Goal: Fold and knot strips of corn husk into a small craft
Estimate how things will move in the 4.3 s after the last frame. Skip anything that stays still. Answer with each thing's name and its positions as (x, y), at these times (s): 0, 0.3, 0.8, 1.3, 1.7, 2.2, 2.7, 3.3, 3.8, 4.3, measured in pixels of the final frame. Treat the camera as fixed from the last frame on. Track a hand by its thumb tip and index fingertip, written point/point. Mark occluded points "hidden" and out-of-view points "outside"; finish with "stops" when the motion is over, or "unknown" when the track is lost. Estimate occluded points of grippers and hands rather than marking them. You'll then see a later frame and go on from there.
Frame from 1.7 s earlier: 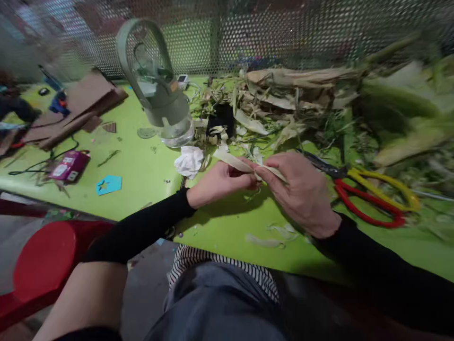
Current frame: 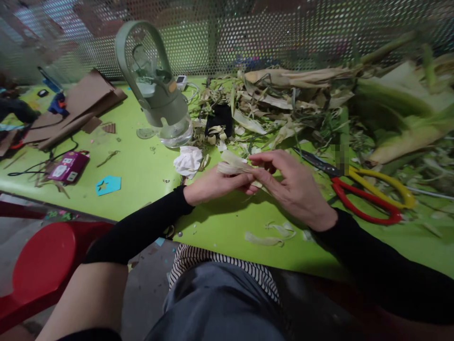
knotted corn husk strips: (252, 174) (256, 185) (253, 182) (247, 178) (250, 175) (250, 173) (253, 173) (256, 175) (257, 174) (253, 173)
left hand: (258, 176)/(256, 184) (266, 188)/(256, 195) (265, 185)/(257, 185) (248, 174)/(244, 171) (250, 178)/(250, 167) (252, 177)/(251, 165) (253, 174)/(250, 164) (255, 176)/(251, 172) (260, 170)/(249, 173) (256, 172)/(246, 174)
right hand: (250, 169)/(244, 163) (251, 169)/(251, 173) (252, 169)/(256, 166) (249, 176)/(250, 178) (253, 173)/(251, 177) (255, 171)/(255, 177) (256, 170)/(255, 174) (257, 167)/(258, 170) (261, 168)/(261, 170) (256, 170)/(255, 170)

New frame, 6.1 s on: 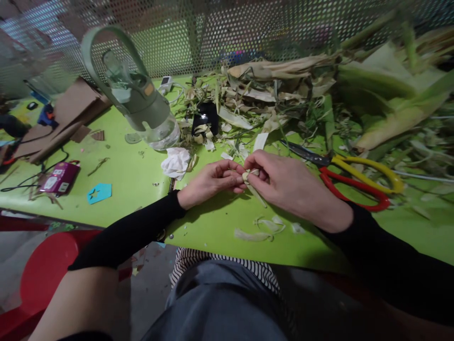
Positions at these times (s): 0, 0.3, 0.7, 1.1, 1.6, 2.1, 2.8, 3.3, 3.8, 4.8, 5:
knotted corn husk strips: (246, 176) (245, 174) (243, 169) (244, 165) (241, 158) (238, 161) (238, 168) (234, 161) (235, 160) (243, 172) (226, 161)
left hand: (247, 178)/(241, 175) (246, 174)/(237, 174) (243, 170)/(235, 172) (246, 174)/(236, 165) (241, 166)/(241, 158) (247, 162)/(237, 169) (245, 160)/(227, 185) (230, 144)/(240, 160) (240, 166)/(241, 165) (252, 169)/(255, 183) (231, 153)/(241, 159)
right hand: (250, 171)/(246, 173) (246, 171)/(243, 170) (243, 172)/(239, 170) (248, 168)/(238, 166) (247, 159)/(247, 162) (247, 167)/(251, 176) (236, 156)/(235, 167) (234, 162)/(241, 173) (239, 163)/(237, 169) (245, 153)/(248, 153) (232, 176)/(238, 179)

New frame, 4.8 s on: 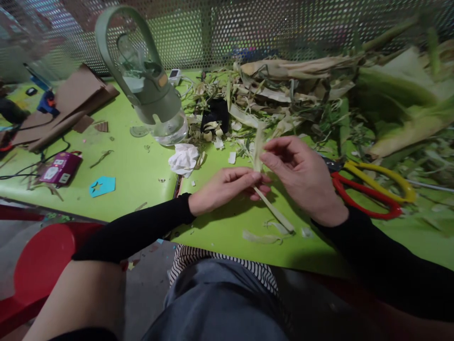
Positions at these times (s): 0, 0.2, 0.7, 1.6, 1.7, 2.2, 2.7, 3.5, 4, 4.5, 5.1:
knotted corn husk strips: (257, 173) (238, 161) (256, 160) (246, 159) (247, 159) (248, 161) (252, 163) (252, 167) (255, 174) (260, 183) (256, 169)
left hand: (269, 171)/(267, 186) (244, 153)/(253, 160) (250, 168)/(264, 150) (256, 158)/(262, 160) (258, 162)/(262, 171) (250, 159)/(263, 163) (257, 161)/(261, 144) (250, 166)/(261, 165) (253, 173)/(260, 177) (260, 185)/(264, 184) (255, 166)/(253, 178)
right hand: (260, 154)/(263, 154) (245, 177)/(250, 181) (249, 168)/(262, 182) (258, 162)/(256, 161) (257, 162)/(257, 175) (256, 168)/(260, 178) (254, 160)/(240, 152) (266, 160)/(260, 163) (261, 158)/(257, 141) (260, 156)/(268, 131) (254, 159)/(260, 164)

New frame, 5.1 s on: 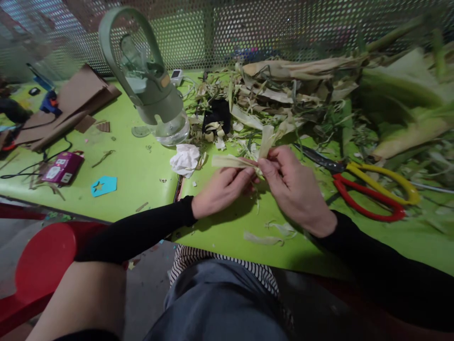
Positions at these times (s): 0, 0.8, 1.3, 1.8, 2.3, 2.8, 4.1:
left hand: (256, 167)/(254, 179) (241, 178)/(256, 183) (257, 176)/(256, 174) (258, 176)/(256, 179) (260, 174)/(254, 183) (248, 162)/(245, 165) (256, 175)/(248, 185)
right hand: (256, 160)/(261, 165) (262, 157)/(266, 163) (254, 160)/(261, 165) (250, 166)/(253, 165) (258, 161)/(255, 172) (261, 153)/(263, 164) (255, 159)/(255, 164)

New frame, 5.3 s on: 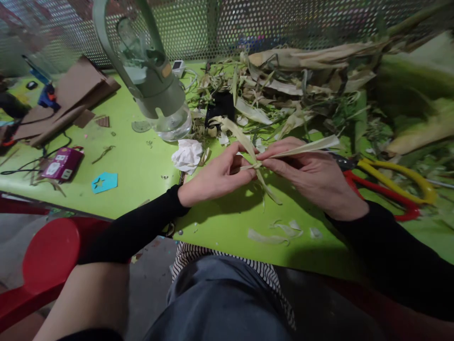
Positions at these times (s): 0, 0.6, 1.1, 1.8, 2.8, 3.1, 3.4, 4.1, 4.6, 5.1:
knotted corn husk strips: (257, 164) (256, 172) (254, 161) (253, 166) (257, 156) (253, 160) (251, 151) (254, 151) (281, 155) (274, 137)
left hand: (257, 170)/(255, 162) (256, 179)/(248, 178) (251, 165)/(257, 162) (251, 166)/(249, 165) (254, 161)/(256, 153) (254, 159)/(262, 156) (245, 160)/(256, 151) (249, 153)/(256, 144) (240, 175)/(264, 146) (244, 151)/(255, 130)
right hand: (262, 159)/(260, 162) (264, 156)/(264, 167) (254, 163)/(256, 172) (252, 171)/(259, 182) (270, 148)/(268, 161) (263, 157)/(272, 177) (291, 128)/(273, 148) (259, 175)/(253, 180) (285, 149)/(284, 155) (287, 145)/(290, 146)

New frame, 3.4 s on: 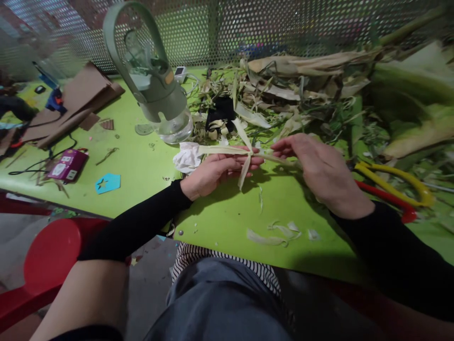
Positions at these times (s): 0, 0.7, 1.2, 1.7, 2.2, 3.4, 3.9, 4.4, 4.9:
knotted corn husk strips: (250, 153) (253, 153) (278, 157) (272, 140) (257, 166) (249, 165) (251, 166) (250, 165) (249, 169)
left hand: (244, 162)/(255, 153) (248, 155)/(255, 147) (239, 176)/(262, 148) (243, 154)/(254, 133) (253, 158)/(260, 157) (255, 165)/(250, 159) (262, 174)/(252, 163) (258, 170)/(248, 167) (253, 175)/(247, 170)
right hand: (288, 132)/(271, 151) (258, 177)/(252, 182) (282, 152)/(282, 158) (284, 147)/(287, 149) (274, 175)/(272, 183) (248, 182)/(241, 184) (260, 159)/(262, 163) (252, 168)/(257, 162) (252, 167)/(258, 170)

